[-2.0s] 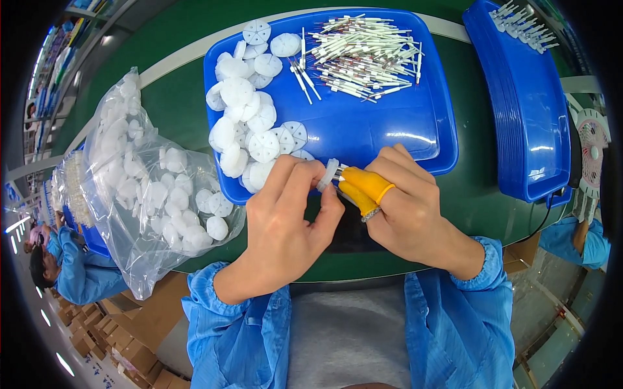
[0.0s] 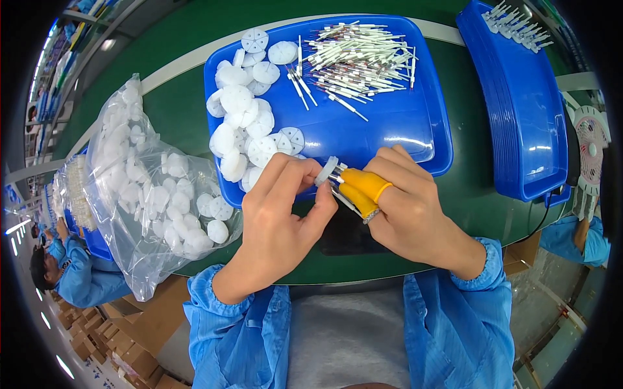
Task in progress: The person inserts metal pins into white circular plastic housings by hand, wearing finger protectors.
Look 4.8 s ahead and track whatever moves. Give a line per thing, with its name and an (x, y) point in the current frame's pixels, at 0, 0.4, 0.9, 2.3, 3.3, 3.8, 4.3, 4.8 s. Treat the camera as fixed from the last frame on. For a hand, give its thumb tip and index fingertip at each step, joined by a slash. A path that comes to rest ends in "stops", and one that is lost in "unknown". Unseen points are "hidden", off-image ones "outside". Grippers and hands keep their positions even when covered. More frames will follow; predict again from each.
white round plastic housing: (327, 171) (328, 163) (322, 174) (332, 182) (341, 185) (337, 187) (339, 185) (334, 181)
left hand: (325, 184)/(316, 172) (329, 185)/(320, 164) (335, 195)/(314, 152) (337, 203)/(328, 156) (342, 208)/(340, 157) (343, 206)/(335, 157) (342, 206)/(339, 156) (338, 204)/(332, 151)
right hand: (365, 205)/(362, 193) (364, 198)/(355, 183) (380, 207)/(357, 178) (389, 217)/(372, 191) (385, 220)/(365, 201) (393, 212)/(388, 199) (386, 217)/(378, 205) (388, 222)/(371, 207)

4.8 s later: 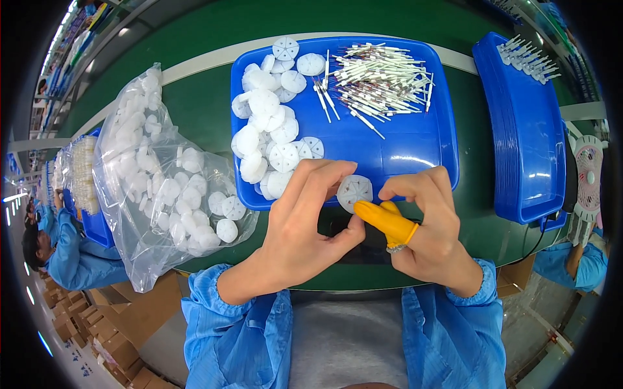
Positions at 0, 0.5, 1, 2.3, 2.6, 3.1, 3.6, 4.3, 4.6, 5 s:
white round plastic housing: (354, 194) (356, 193) (409, 166) (547, 94) stops
white round plastic housing: hidden hidden hidden (313, 143) (304, 139) (300, 143) (308, 146) (319, 163) (323, 164) (335, 171)
few white-sleeved metal pins: (326, 99) (326, 99) (326, 99) (326, 99) (322, 91) (342, 136) hidden hidden hidden hidden
bunch of white-sleeved metal pins: hidden hidden hidden hidden hidden hidden (351, 114) (386, 152) stops
left hand: (351, 216)/(353, 165) (357, 216)/(352, 165) (310, 157)/(308, 129) (309, 155)/(310, 138) (301, 150)/(299, 136) (301, 154)/(297, 139) (307, 156)/(302, 143) (320, 166)/(317, 151) (326, 172)/(325, 161) (333, 182)/(330, 167)
right hand: (395, 236)/(383, 221) (394, 220)/(385, 203) (417, 178)/(420, 165) (375, 140)/(386, 129) (329, 120)/(333, 111) (361, 154)/(363, 149) (371, 135)/(374, 119) (417, 182)/(406, 166) (410, 181)/(404, 176) (403, 191)/(395, 167)

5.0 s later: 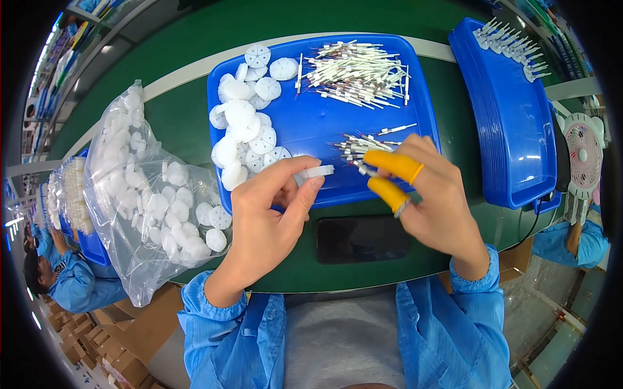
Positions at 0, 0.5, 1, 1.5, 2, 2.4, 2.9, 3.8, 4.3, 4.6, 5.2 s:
white round plastic housing: (315, 172) (323, 182) (321, 181) (326, 186) (329, 192) (320, 180) (324, 184) (324, 183) (324, 182) (321, 181) (329, 184)
white-sleeved metal pin: (367, 171) (338, 196) (342, 184) (337, 192) (337, 194) (345, 204) (353, 213) (352, 206) (344, 189) (351, 198) hidden
white-sleeved metal pin: (395, 129) (395, 129) (395, 129) (395, 129) (395, 129) (398, 131) (338, 196) (344, 194) (342, 182) (351, 182) (343, 185)
left hand: (314, 183)/(309, 169) (324, 189)/(320, 175) (322, 191)/(314, 183) (327, 195)/(321, 185) (325, 203)/(326, 190) (316, 189)/(319, 176) (325, 192)/(325, 175) (325, 192)/(323, 176) (326, 193)/(318, 185) (317, 188)/(310, 182) (326, 196)/(319, 186)
right hand: (386, 186)/(375, 163) (372, 220)/(358, 200) (372, 215)/(353, 182) (363, 222)/(350, 196) (353, 210)/(343, 193) (420, 159)/(411, 142) (376, 217)/(356, 197) (374, 213)/(356, 191) (369, 215)/(356, 191) (372, 200)/(361, 179) (366, 212)/(357, 188)

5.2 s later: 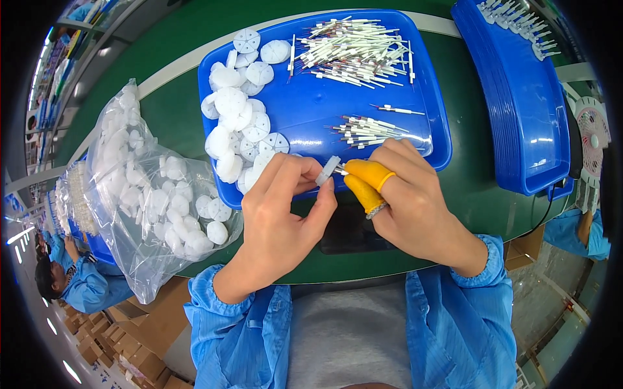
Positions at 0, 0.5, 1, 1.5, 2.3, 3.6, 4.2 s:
white round plastic housing: (328, 170) (328, 178) (313, 163) (320, 170) (325, 171) (316, 165) (322, 172)
white-sleeved metal pin: hidden hidden (344, 182) (344, 200) hidden (335, 202) (345, 202)
white-sleeved metal pin: (343, 171) (338, 182) (345, 181) (350, 199) hidden (344, 193) (354, 193)
white-sleeved metal pin: (399, 110) (399, 110) (395, 107) (339, 183) (339, 175) (348, 188) (356, 188)
white-sleeved metal pin: hidden hidden hidden hidden hidden (388, 152) (349, 173)
left hand: (326, 182)/(317, 173) (326, 191)/(323, 177) (311, 169)/(308, 157) (322, 175)/(320, 161) (325, 181)/(317, 172) (316, 173)/(312, 160) (325, 180)/(321, 165)
right hand: (370, 199)/(358, 174) (365, 210)/(360, 194) (421, 126)/(411, 109) (381, 207)/(360, 184) (370, 206)/(355, 184) (415, 161)/(404, 149) (382, 196)/(364, 178)

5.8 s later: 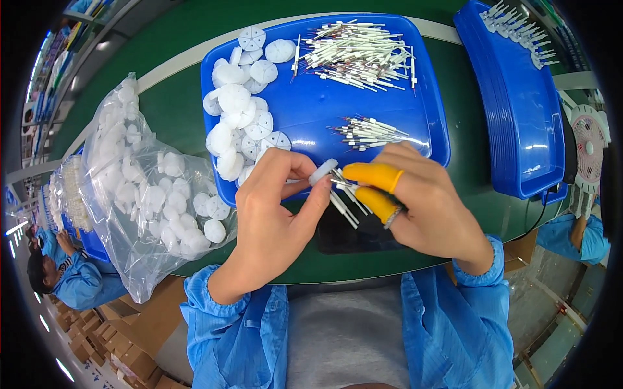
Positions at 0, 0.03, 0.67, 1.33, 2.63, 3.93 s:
white round plastic housing: (323, 172) (325, 172) (322, 169) (326, 180) (322, 182) (335, 188)
white-sleeved metal pin: (345, 184) (346, 181) (343, 171) (337, 183) hidden hidden
left hand: (318, 179)/(310, 169) (319, 180)/(312, 170) (317, 180)/(311, 172) (321, 193)/(319, 178) (338, 199)/(321, 152) (340, 207)/(332, 156)
right hand: (390, 199)/(362, 182) (387, 200)/(361, 183) (380, 196)/(358, 174) (361, 203)/(347, 187) (384, 218)/(357, 186) (389, 219)/(378, 197)

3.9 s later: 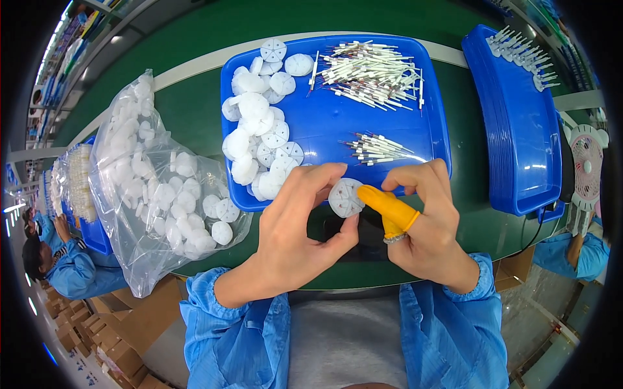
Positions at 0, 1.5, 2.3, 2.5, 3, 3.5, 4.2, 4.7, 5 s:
white round plastic housing: (347, 197) (348, 194) (489, 133) (527, 95) (530, 78) stops
white round plastic housing: hidden hidden hidden hidden (268, 176) (302, 172) (326, 181) (332, 185) (334, 193)
white-sleeved metal pin: hidden hidden hidden hidden hidden (369, 163) (345, 189) (343, 192) (343, 196)
left hand: (347, 217)/(343, 168) (347, 218)/(344, 164) (296, 191)/(301, 167) (288, 180)/(283, 153) (290, 169)/(273, 167) (302, 170)/(300, 159) (329, 187)/(326, 173) (328, 194)/(326, 183) (329, 204)/(330, 189)
right hand: (392, 230)/(383, 209) (384, 235)/(377, 226) (504, 137)/(504, 125) (542, 99)/(540, 86) (539, 75)/(539, 69) (399, 175)/(390, 169) (376, 217)/(357, 188) (370, 218)/(352, 191) (365, 225)/(363, 209)

